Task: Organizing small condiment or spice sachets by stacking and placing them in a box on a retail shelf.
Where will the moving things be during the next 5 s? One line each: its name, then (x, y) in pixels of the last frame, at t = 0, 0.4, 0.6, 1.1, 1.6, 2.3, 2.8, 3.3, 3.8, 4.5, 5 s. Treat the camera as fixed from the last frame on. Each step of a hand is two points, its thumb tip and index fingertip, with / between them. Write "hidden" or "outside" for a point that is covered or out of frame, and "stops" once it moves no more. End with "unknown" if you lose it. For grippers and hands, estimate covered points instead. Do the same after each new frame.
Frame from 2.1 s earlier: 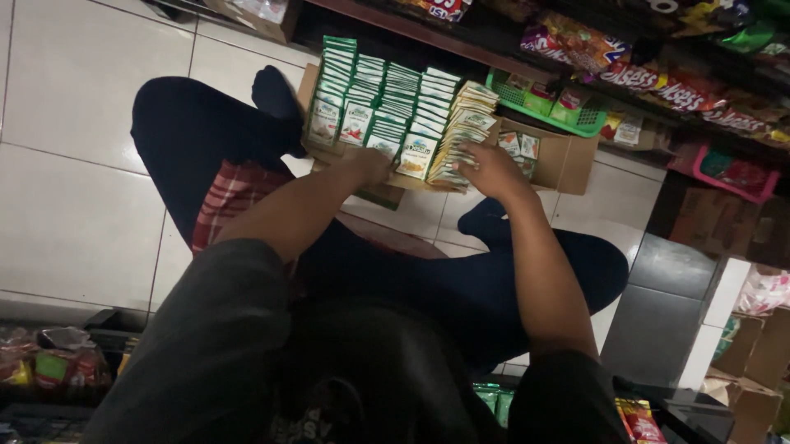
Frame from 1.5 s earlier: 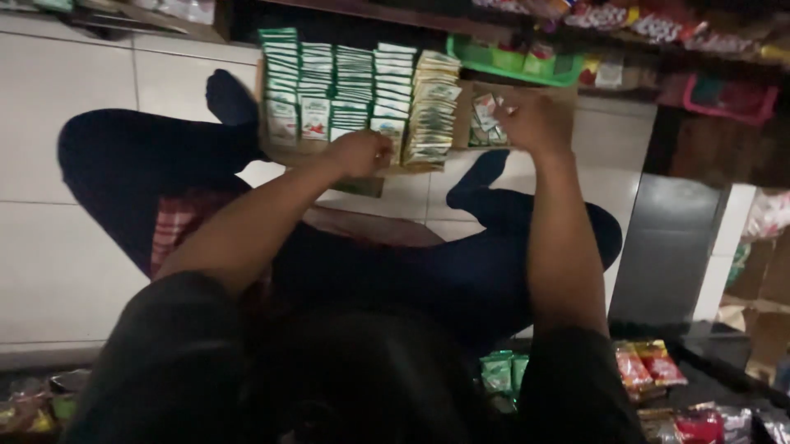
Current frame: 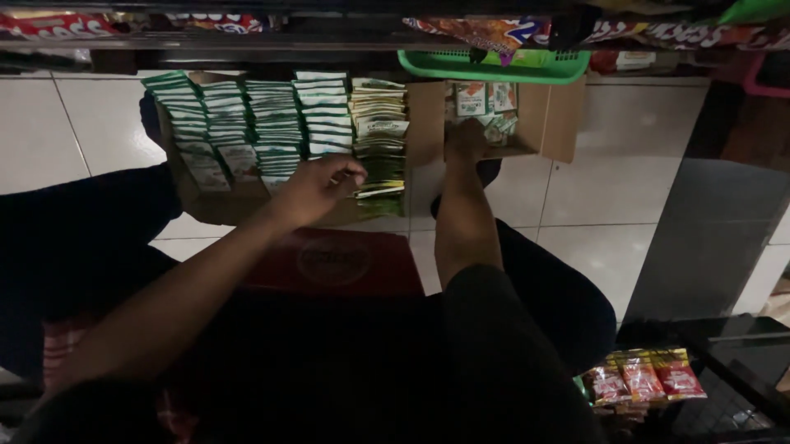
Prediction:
green and white sachet with orange picture: hidden hidden (466, 124) (452, 159) (345, 190) (316, 172) (319, 170) (322, 165) (320, 166) stops
green and white spice sachet: hidden hidden hidden (479, 141) (416, 186) (409, 153) (405, 159) (404, 155) (413, 162) (390, 171) (385, 179)
left hand: (363, 179)/(363, 174) (366, 181)/(368, 174) (367, 180)/(370, 174) (366, 207)/(365, 171) (337, 190)/(332, 169) (308, 172)/(308, 164) (307, 177)/(303, 164) (312, 171)/(302, 162) (319, 175)/(298, 165) (319, 176)/(298, 165) (314, 181)/(289, 163)
right hand: (450, 126)/(466, 132) (451, 137)/(465, 131) (463, 141)/(480, 130) (475, 176)/(491, 151) (396, 213)/(401, 199) (409, 171)/(416, 171) (399, 176)/(407, 173) (401, 172)/(409, 171) (406, 169)/(412, 149) (387, 200)/(394, 140) (390, 190)/(389, 148)

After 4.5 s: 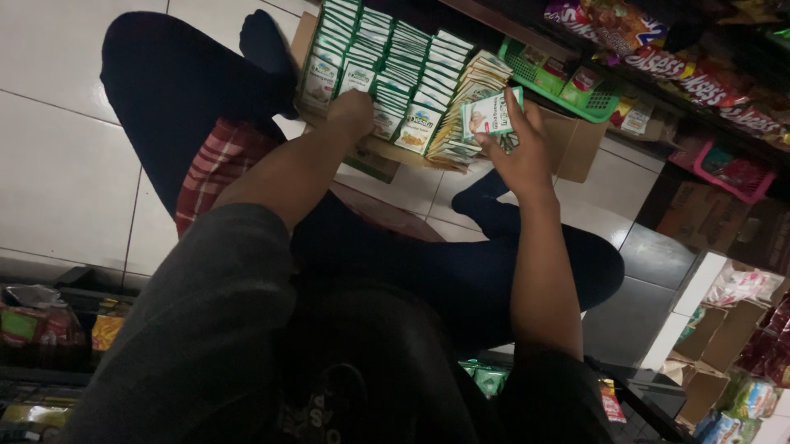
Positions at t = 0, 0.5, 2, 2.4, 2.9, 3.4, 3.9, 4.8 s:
left hand: (378, 130)/(359, 116) (378, 130)/(358, 109) (406, 15)/outside (407, 28)/outside (413, 41)/(409, 4) (425, 99)/(428, 74) (416, 88)/(424, 61) (398, 81)/(396, 57)
right hand: (477, 140)/(507, 88) (487, 130)/(502, 93) (332, 102)/(336, 75) (336, 119)/(337, 100) (337, 129)/(335, 108) (513, 126)/(506, 132) (479, 130)/(482, 125) (460, 116)/(481, 125)

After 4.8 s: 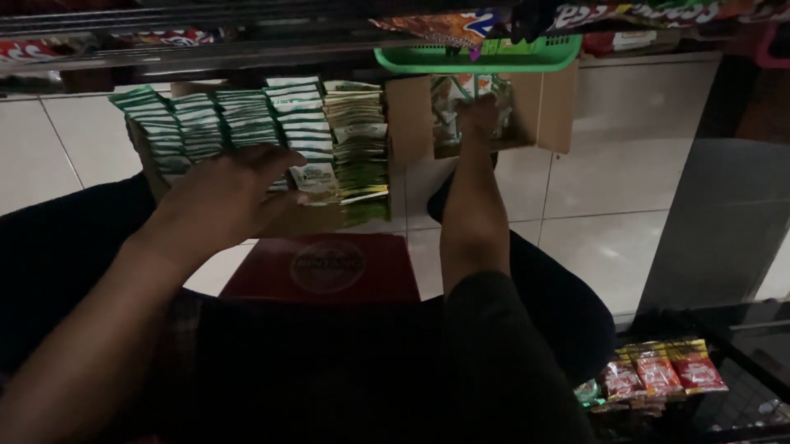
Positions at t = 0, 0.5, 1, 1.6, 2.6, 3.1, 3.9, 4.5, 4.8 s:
bunch of green and white sachets: hidden (474, 94) (472, 96) (517, 132) (245, 133) (231, 130) (233, 125) (255, 114) (280, 134)
green and white sachet with orange picture: hidden hidden hidden hidden (285, 224) (308, 210) (315, 200) (279, 230) (279, 230)
left hand: (298, 198)/(296, 159) (298, 197)/(293, 156) (304, 199)/(299, 162) (308, 189)/(300, 153) (227, 150)/(247, 121) (204, 128)/(230, 115) (202, 126)/(235, 106) (235, 136)/(245, 107) (262, 172)/(255, 109)
right hand: (457, 101)/(487, 101) (447, 105)/(470, 101) (455, 104)/(467, 101) (505, 123)/(515, 105) (358, 172)/(376, 144) (349, 198)/(337, 182) (341, 189)/(337, 186) (316, 193)/(320, 181) (316, 146)/(316, 124)

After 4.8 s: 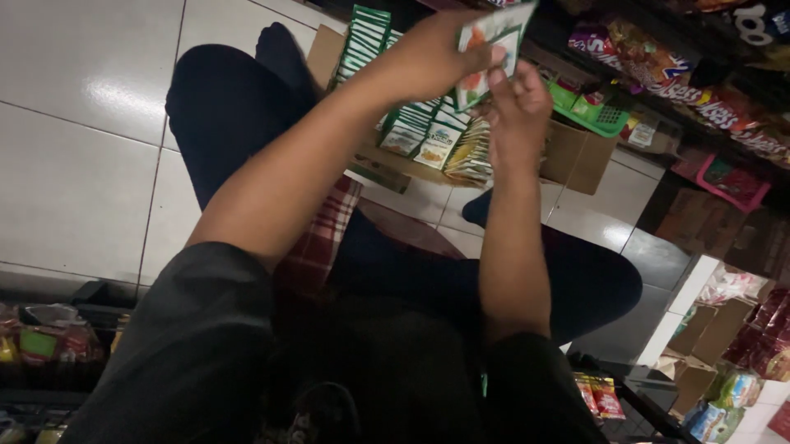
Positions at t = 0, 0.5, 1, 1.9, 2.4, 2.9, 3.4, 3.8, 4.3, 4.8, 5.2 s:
bunch of green and white sachets: (494, 49) (485, 16) (493, 23) (465, 65) (407, 129) (396, 132) (396, 131) (395, 130) (397, 130) hidden hidden
green and white sachet with orange picture: (481, 72) (404, 149) (401, 142) (393, 135) hidden hidden hidden hidden hidden hidden hidden
left hand: (495, 62)/(495, 25) (474, 10)/(462, 16) (486, 33)/(478, 11) (452, 75)/(453, 44) (391, 112)/(390, 107) (376, 119)/(373, 121) (373, 127)/(371, 127) (370, 127)/(369, 128) (371, 127)/(369, 128) (378, 127)/(373, 126) (423, 153)/(410, 145)
right hand: (504, 70)/(502, 59) (404, 151)/(414, 148) (409, 156)/(398, 142) (410, 142)/(406, 136) (413, 143)/(421, 127) (416, 151)/(413, 137) (409, 144)/(407, 146) (405, 143)/(411, 143) (401, 146)/(416, 133) (420, 148)/(421, 143) (512, 133)/(508, 142)

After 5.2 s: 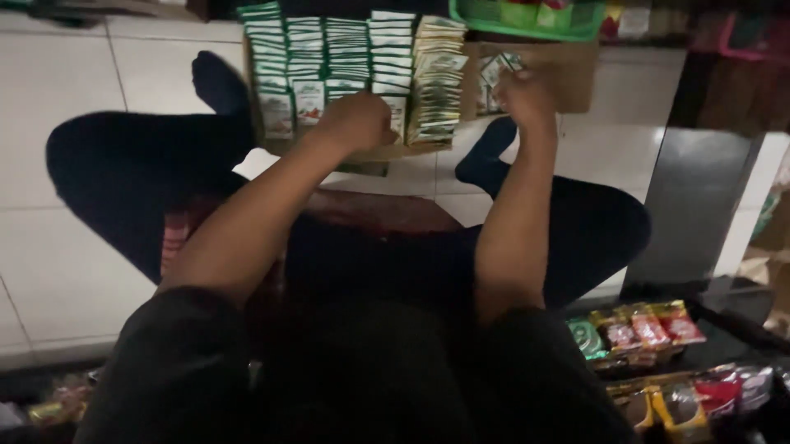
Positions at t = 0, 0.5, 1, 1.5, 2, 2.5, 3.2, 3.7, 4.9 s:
bunch of green-edged seasoning sachets: hidden hidden hidden hidden hidden (463, 74) (494, 82) (502, 92) (386, 88)
left hand: (391, 140)/(377, 135) (385, 141)/(374, 138) (382, 132)/(373, 129) (380, 120)/(374, 118) (383, 118)/(373, 120) (386, 119)/(378, 119) (393, 123)/(392, 118) (394, 129)/(396, 126) (379, 100)/(379, 86)
right hand: (489, 84)/(489, 94) (457, 112)/(463, 119) (459, 100)/(465, 107) (467, 88)/(495, 65) (455, 91)/(494, 67) (450, 83)/(469, 68) (495, 92)/(508, 86) (499, 96)/(511, 92) (469, 120)/(466, 107)

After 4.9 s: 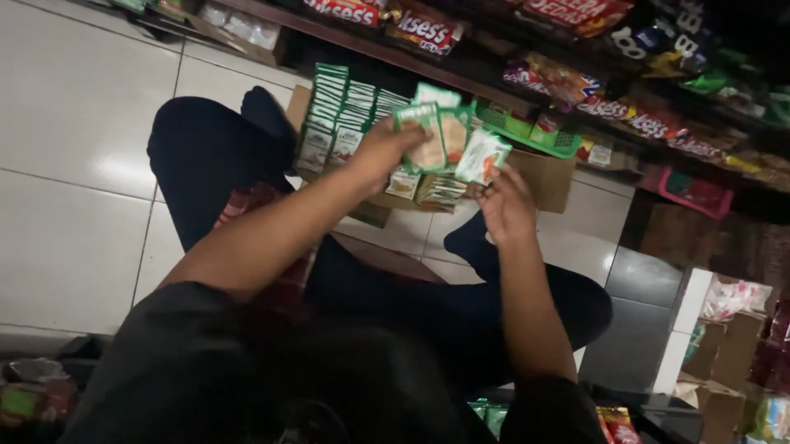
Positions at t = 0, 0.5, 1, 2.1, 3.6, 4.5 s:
bunch of green-edged seasoning sachets: (434, 131) (442, 142) (422, 87) stops
green and white sachet with orange picture: (483, 158) (465, 148) (381, 185) (370, 173) (374, 166) (375, 166)
left hand: (429, 138)/(427, 129) (436, 136)/(429, 132) (416, 86)/(415, 75) stops
right hand: (492, 171)/(489, 162) (453, 160)/(462, 138) (388, 191)/(390, 182) (375, 177)/(365, 167) (384, 180)/(382, 176) (388, 181)/(387, 169)

